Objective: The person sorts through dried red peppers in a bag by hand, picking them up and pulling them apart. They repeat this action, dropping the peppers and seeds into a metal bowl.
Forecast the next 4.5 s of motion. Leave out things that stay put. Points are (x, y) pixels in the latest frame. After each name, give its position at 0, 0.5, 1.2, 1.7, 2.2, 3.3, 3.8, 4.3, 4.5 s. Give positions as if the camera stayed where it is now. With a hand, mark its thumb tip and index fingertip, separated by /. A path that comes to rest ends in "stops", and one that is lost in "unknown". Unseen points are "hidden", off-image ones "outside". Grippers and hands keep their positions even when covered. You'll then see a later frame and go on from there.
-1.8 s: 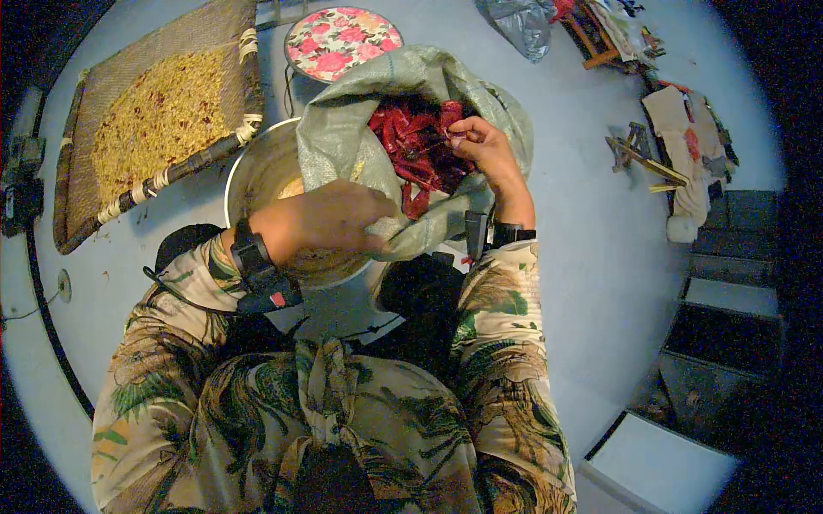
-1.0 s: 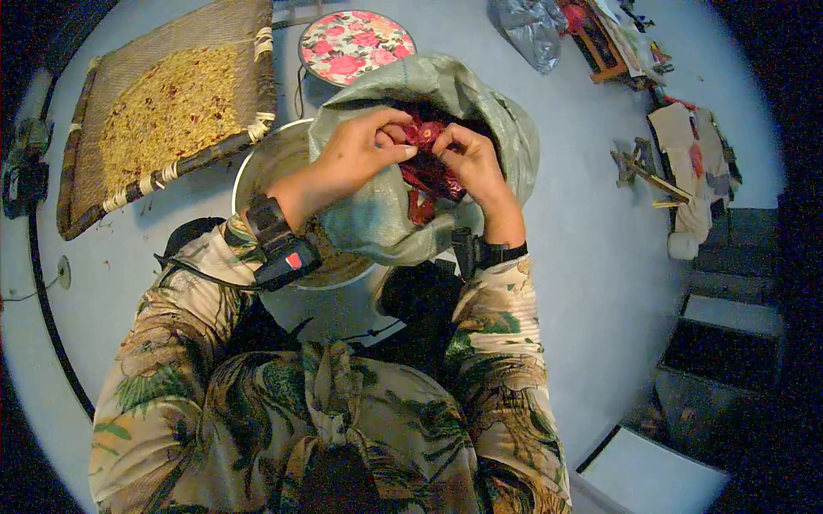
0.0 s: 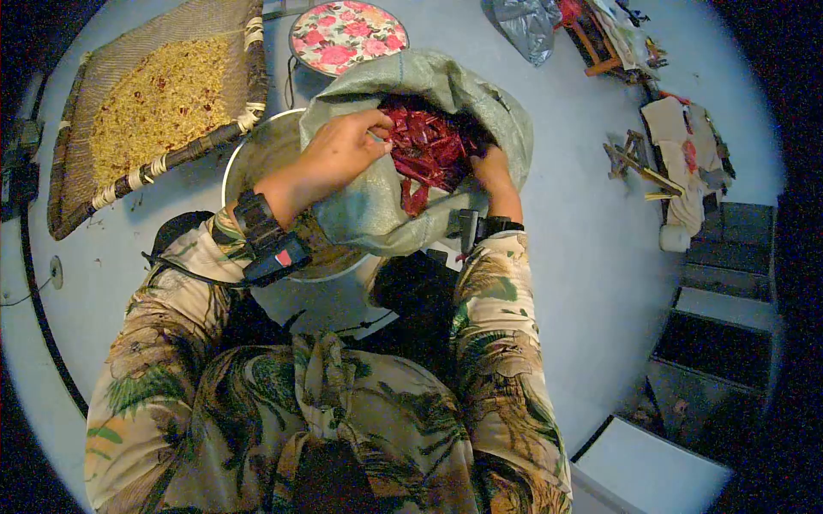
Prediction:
left hand: (389, 147)/(388, 129) (381, 155)/(387, 133) (384, 157)/(388, 135) (385, 157)/(388, 135) (382, 160)/(387, 137) stops
right hand: (467, 156)/(477, 146) (453, 161)/(474, 147) (446, 134)/(441, 126) (450, 136)/(447, 120) (477, 151)/(488, 136) (456, 172)/(467, 158) (456, 169)/(464, 156) (449, 139)/(452, 124) (454, 131)/(459, 118)

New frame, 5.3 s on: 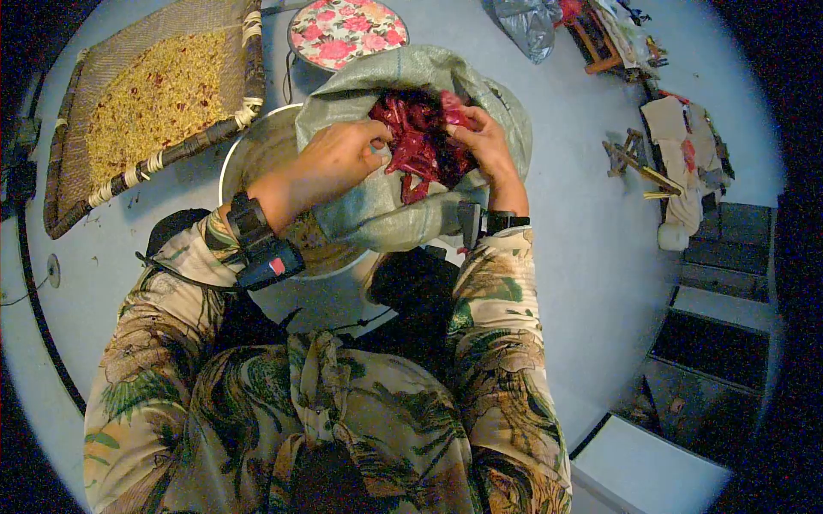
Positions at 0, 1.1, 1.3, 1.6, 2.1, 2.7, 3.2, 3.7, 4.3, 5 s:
glossy dried red pepper: (455, 113) (423, 127) (412, 140) (412, 134) (405, 138) hidden hidden hidden hidden hidden
left hand: (379, 160)/(384, 138) (395, 151)/(395, 124) (398, 158)/(400, 132) (394, 143)/(397, 127) (391, 143)/(386, 142) (381, 150)/(381, 140) (376, 152)/(375, 143) stops
right hand: (449, 126)/(452, 110) (442, 137)/(441, 109) (423, 146)/(425, 109) (409, 146)/(420, 109) (408, 149)/(413, 143) (465, 142)/(464, 146) (464, 175)/(473, 173) (445, 165)/(464, 163) (435, 169)/(452, 151) (455, 116)/(452, 112)

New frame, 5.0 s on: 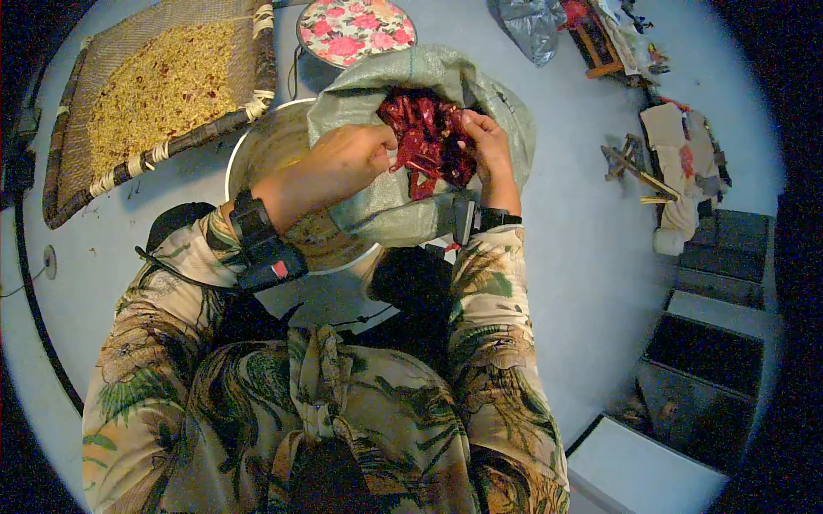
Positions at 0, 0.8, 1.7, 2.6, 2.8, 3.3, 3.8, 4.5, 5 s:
dark dried red pepper: (454, 122) (466, 154) (430, 136) (415, 121) (415, 120) (424, 118) hidden hidden hidden
left hand: (388, 156)/(389, 147) (385, 142)/(380, 133) (386, 152)/(389, 138) (408, 138)/(396, 145) (409, 136)/(400, 144) (399, 152)/(388, 152) (395, 154)/(384, 152) (393, 163)/(383, 157) (394, 165)/(384, 157)
right hand: (463, 117)/(460, 113) (460, 147)/(462, 148) (424, 148)/(431, 138) (414, 126)/(414, 139) (418, 124)/(415, 138) (429, 122)/(423, 131) (461, 150)/(465, 154) (442, 170)/(456, 157) (454, 154)/(455, 148)

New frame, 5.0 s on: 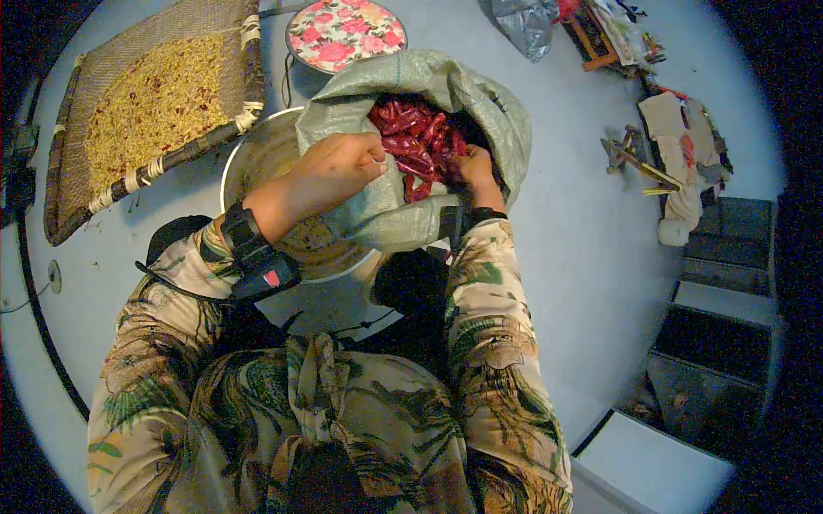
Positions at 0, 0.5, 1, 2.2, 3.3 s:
long dried red pepper: (458, 145) (462, 128) (435, 117) (433, 134) (397, 129)
left hand: (383, 170)/(373, 163) (379, 164)/(371, 156) (401, 154)/(395, 140) (382, 142)/(386, 128) (388, 138)/(382, 108)
right hand: (449, 154)/(451, 149) (455, 142)/(458, 139) (426, 138)/(426, 131) (439, 142)/(448, 131) (404, 135)/(404, 135)

